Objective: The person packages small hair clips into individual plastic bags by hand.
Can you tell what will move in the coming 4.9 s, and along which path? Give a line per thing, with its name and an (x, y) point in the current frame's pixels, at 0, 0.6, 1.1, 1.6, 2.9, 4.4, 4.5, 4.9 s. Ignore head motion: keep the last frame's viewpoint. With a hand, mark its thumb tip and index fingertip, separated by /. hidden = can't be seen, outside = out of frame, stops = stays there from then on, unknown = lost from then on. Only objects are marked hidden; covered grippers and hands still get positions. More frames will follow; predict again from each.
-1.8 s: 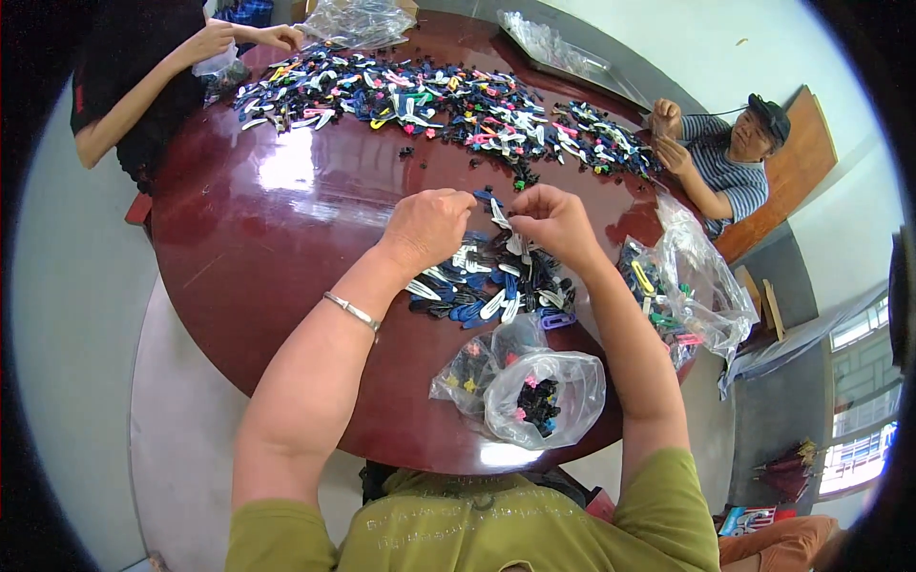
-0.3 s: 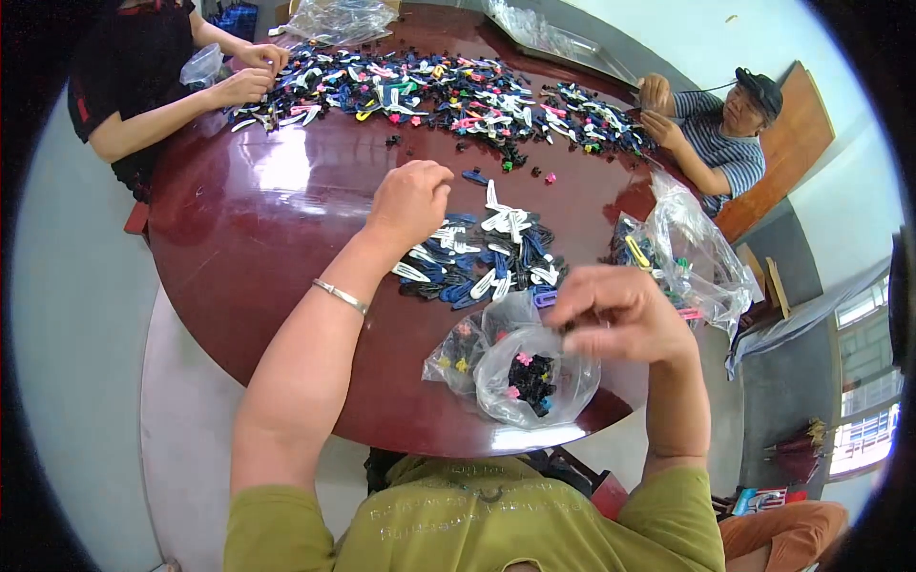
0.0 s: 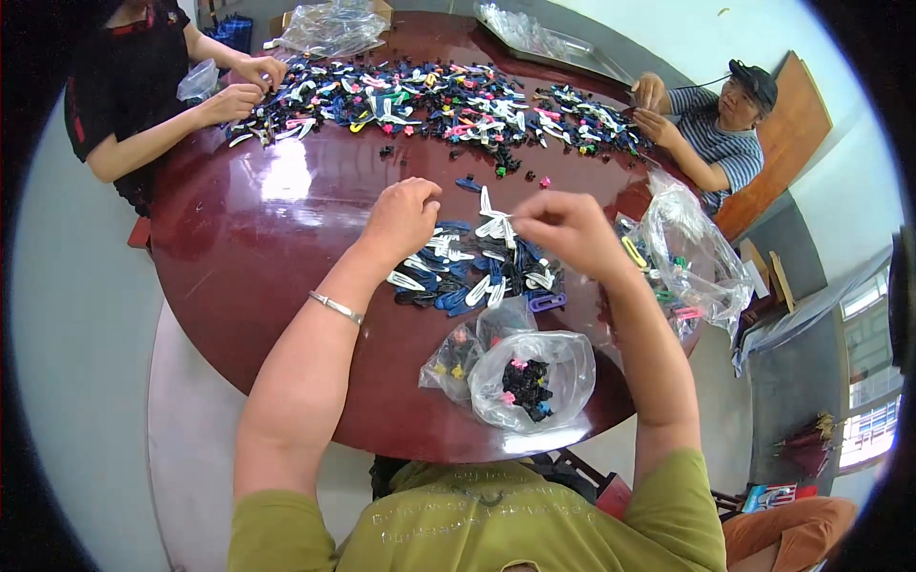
large purple snap clip: (547, 302) (547, 302) (547, 302) (547, 302) (547, 302) (547, 302) (538, 291) (506, 283)
pink open-frame snap clip: hidden hidden hidden hidden (468, 144) (474, 186) stops
left hand: (434, 202)/(435, 191) (405, 172)/(413, 165) (417, 188)/(419, 180) (459, 224)/(457, 203) (428, 206)/(415, 176) (446, 299)/(446, 217) (445, 306)/(446, 218) (462, 273)/(450, 224)
right hand: (518, 234)/(514, 222) (490, 189)/(488, 181) (554, 311)/(551, 291) (547, 273)/(559, 245) (454, 155)/(475, 135) (544, 283)/(545, 235) (543, 291)/(545, 242) (512, 270)/(516, 235)

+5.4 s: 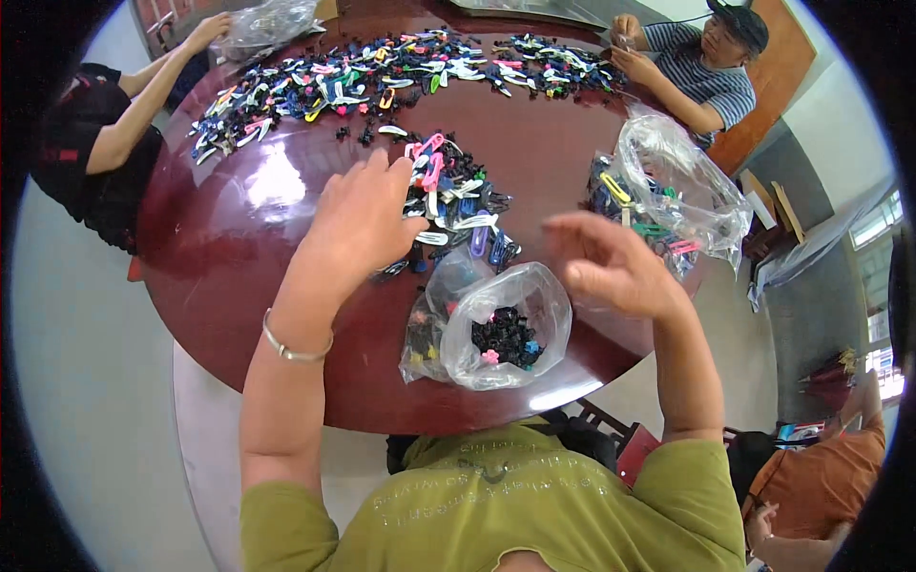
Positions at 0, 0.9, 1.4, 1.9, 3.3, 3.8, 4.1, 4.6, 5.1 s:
small clear bag of black claw clips: (487, 325) (501, 266) (587, 238) (570, 259) (637, 132) (625, 132) stops
large clear bag of colorful snap clips: (667, 197) (667, 197) (667, 197) (667, 197) (670, 259) (666, 259) (667, 257) (619, 291) (572, 317)
left hand: (416, 218)/(401, 168) (458, 236)/(446, 201) (559, 266)/(547, 196) (548, 250)/(558, 213) (621, 145)/(606, 143) (666, 226)/(625, 206) (644, 213)/(632, 208) (576, 260)/(572, 246) (525, 284)/(516, 226)
right hand: (558, 278)/(546, 227) (534, 201)/(513, 151) (590, 155)/(575, 127) (625, 287)/(707, 180) (702, 358)/(727, 324) (745, 303)/(735, 273) (727, 262)/(720, 247) (723, 257)/(711, 238) (674, 220)/(676, 162)

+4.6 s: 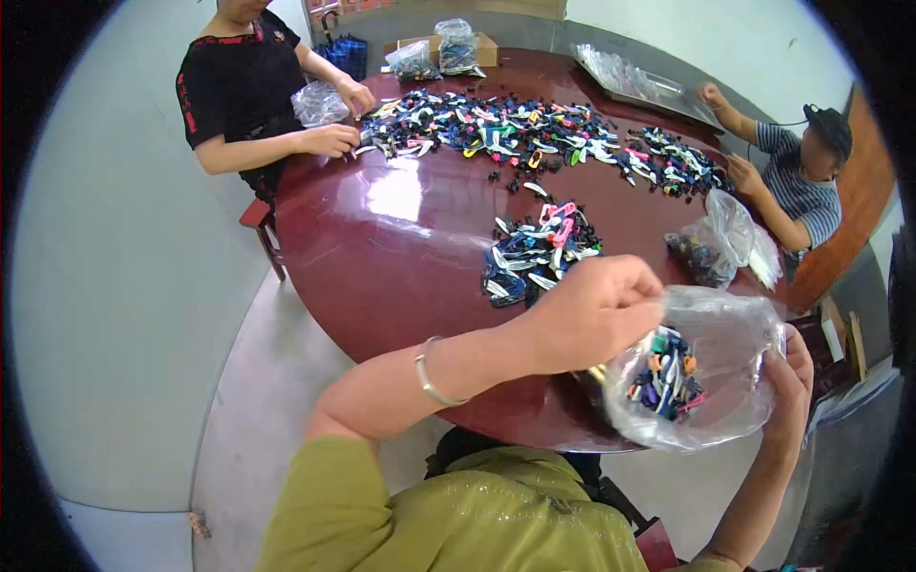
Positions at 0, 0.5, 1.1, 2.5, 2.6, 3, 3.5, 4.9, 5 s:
large clear bag of colorful snap clips: (683, 368) (649, 373) (619, 406) (628, 386) (628, 381) (633, 364) (626, 335) (631, 345) (627, 346)
white snap clip: hidden hidden hidden (619, 233) (643, 229) hidden hidden hidden hidden
left hand: (657, 318)/(657, 310) (616, 330)/(621, 286) (618, 384)/(619, 363) (585, 368)/(600, 342) (588, 351)/(602, 331) (593, 313)/(605, 296) (582, 266)/(596, 251) (603, 317)/(598, 241) (587, 339)/(609, 247)
right hand: (770, 352)/(765, 335) (735, 309)/(748, 265) (646, 337)/(629, 313) (636, 225)/(633, 231) (664, 219)/(659, 227) (650, 240)/(645, 242) (606, 294)/(597, 280) (706, 218)/(677, 226) (701, 306)/(686, 265)

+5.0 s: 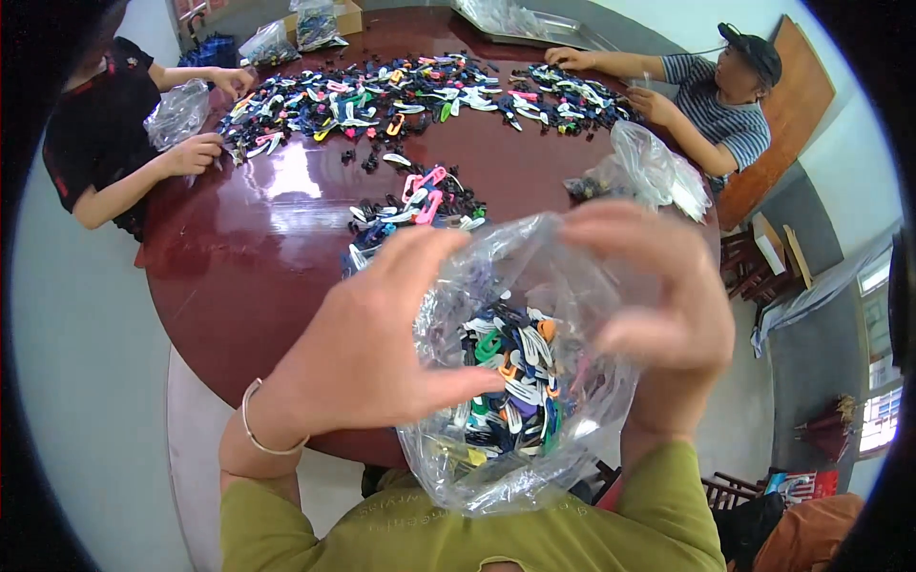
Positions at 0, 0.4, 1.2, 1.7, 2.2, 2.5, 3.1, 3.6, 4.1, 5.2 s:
large clear bag of colorful snap clips: (512, 368) (491, 374) stops
large purple snap clip: hidden (483, 267) (476, 277) (479, 263) (501, 193) (466, 433) (466, 433) (466, 433) (466, 433) hidden
dark blue snap clip: hidden hidden hidden hidden hidden hidden (486, 228) (558, 294) hidden hidden
left hand: (464, 354)/(468, 231) (402, 317)/(450, 269) (428, 260)/(416, 259) (431, 291)/(429, 274) (427, 266)/(422, 262) (426, 241)/(426, 235) (415, 220)/(414, 205) (437, 258)/(427, 209) (433, 259)/(427, 209) (424, 239)/(431, 210)
right hand: (615, 305)/(584, 245) (576, 278)/(542, 262) (494, 283)/(483, 265) (508, 270)/(509, 259) (523, 206)/(521, 196) (561, 253)/(557, 226) (505, 231)/(506, 226) (572, 262)/(576, 259) (480, 260)/(493, 250) (467, 231)/(462, 197)

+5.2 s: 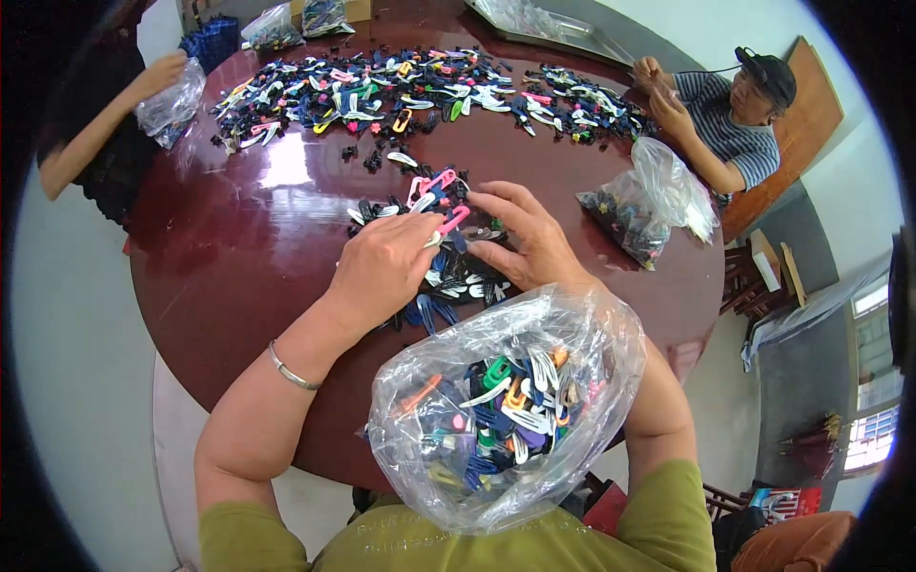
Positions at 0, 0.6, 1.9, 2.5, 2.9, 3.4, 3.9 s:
large pink snap clip: (452, 220) (473, 231) (476, 398) stops
white snap clip: hidden (434, 236) (488, 236) (534, 420) stops
white snap clip: hidden hidden hidden hidden (463, 261) (469, 253) (487, 416)
left hand: (432, 250)/(441, 219) (438, 245)/(447, 214) (416, 222)/(427, 211) (414, 268)/(424, 249) (448, 266)/(438, 259) (454, 262)/(443, 259) (445, 255)/(440, 251)
right hand: (477, 244)/(474, 207) (486, 241)/(485, 221) (515, 237)/(521, 244) (539, 239)/(542, 244) (503, 267)/(498, 250) (495, 253)/(499, 256) (527, 244)/(525, 234)

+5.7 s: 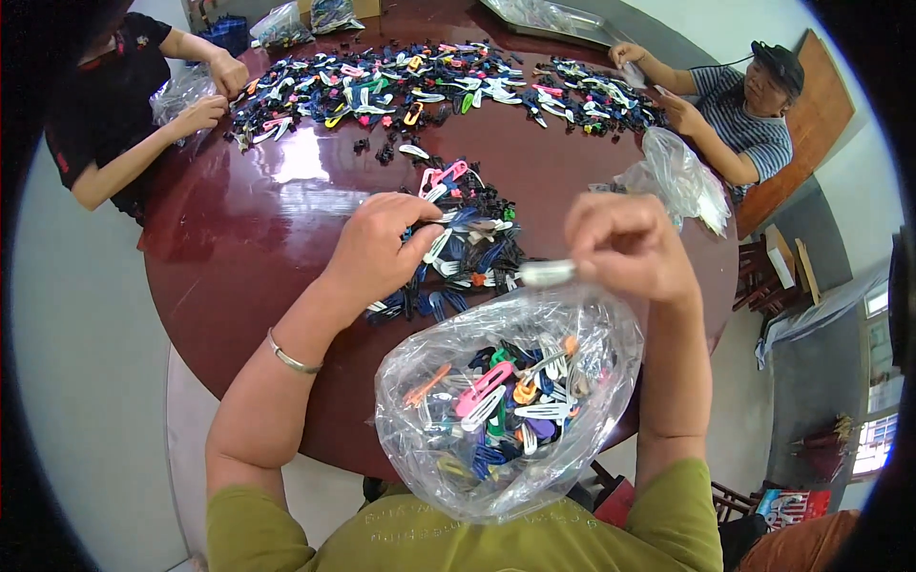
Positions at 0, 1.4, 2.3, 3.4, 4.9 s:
left hand: (441, 233)/(438, 219) (447, 238)/(440, 236) (402, 274)/(390, 258) (448, 249)/(443, 243) (430, 263)/(432, 253)
right hand: (570, 270)/(574, 259) (540, 262)/(541, 241) (538, 242)/(545, 240) (474, 242)/(472, 241) (539, 264)/(542, 259)

